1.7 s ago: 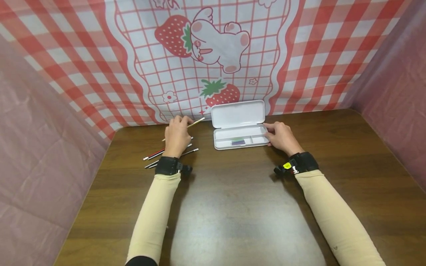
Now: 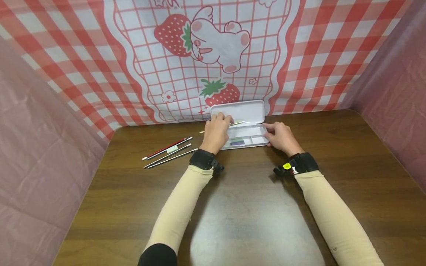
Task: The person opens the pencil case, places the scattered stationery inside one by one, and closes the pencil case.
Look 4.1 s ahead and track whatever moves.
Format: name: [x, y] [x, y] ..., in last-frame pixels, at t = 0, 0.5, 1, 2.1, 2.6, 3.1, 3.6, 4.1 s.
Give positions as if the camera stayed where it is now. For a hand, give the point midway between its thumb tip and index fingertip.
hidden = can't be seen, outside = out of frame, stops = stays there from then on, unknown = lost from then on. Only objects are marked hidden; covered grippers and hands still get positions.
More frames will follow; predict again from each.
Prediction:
pale yellow pencil: [222, 126] [230, 127] [235, 129] [239, 131] [240, 132] [240, 135] stops
left hand: [231, 127] [240, 128] [244, 128] [247, 132] stops

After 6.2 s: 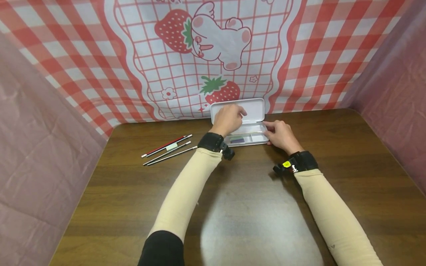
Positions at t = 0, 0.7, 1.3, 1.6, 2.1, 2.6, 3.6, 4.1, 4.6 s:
left hand: [246, 116] [240, 117] [229, 121] [224, 122] [217, 123] [207, 123] [187, 124] [175, 126] [168, 128]

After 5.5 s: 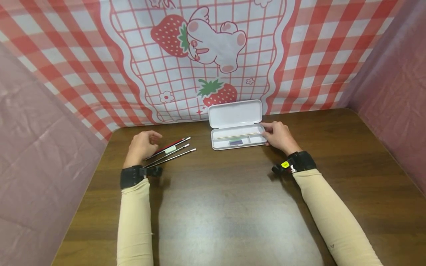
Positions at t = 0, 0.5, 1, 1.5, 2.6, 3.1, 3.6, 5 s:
red pencil: [163, 149] [163, 149] [162, 149] [162, 149] [161, 149] [161, 149] [162, 144] [161, 125]
left hand: [164, 141] [160, 148] [161, 150] [161, 150] [160, 151] [160, 151] [160, 147] [162, 129]

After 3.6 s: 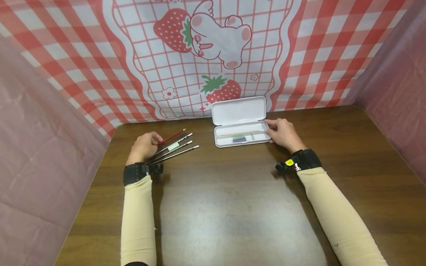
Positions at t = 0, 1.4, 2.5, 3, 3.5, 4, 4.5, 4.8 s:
red pencil: [164, 141] [164, 122] [172, 120] [176, 123] [183, 123] [191, 122] [196, 122] [199, 122]
left hand: [163, 144] [165, 126] [173, 123] [177, 126] [184, 125] [192, 125] [197, 124] [199, 124]

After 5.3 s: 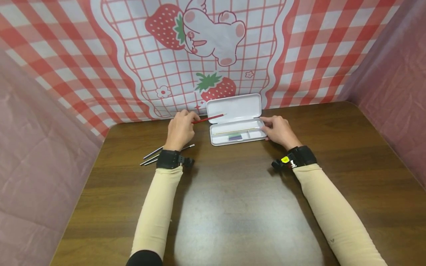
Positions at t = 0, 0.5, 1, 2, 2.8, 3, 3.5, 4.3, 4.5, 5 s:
red pencil: [199, 121] [205, 121] [211, 123] [229, 121] [236, 122] [237, 122] [236, 125] [236, 128] stops
left hand: [199, 122] [204, 122] [209, 123] [226, 122] [233, 124] [233, 124] [233, 126] stops

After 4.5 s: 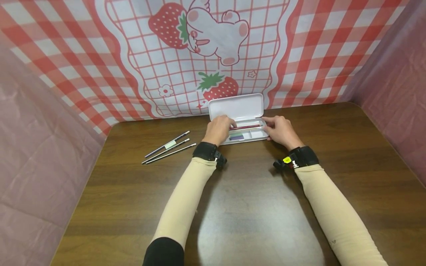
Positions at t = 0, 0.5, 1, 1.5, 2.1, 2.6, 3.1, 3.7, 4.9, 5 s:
left hand: [235, 129] [235, 129] [234, 129] [236, 126] [237, 117] [237, 114] [233, 115] [223, 117] [202, 123] [200, 124]

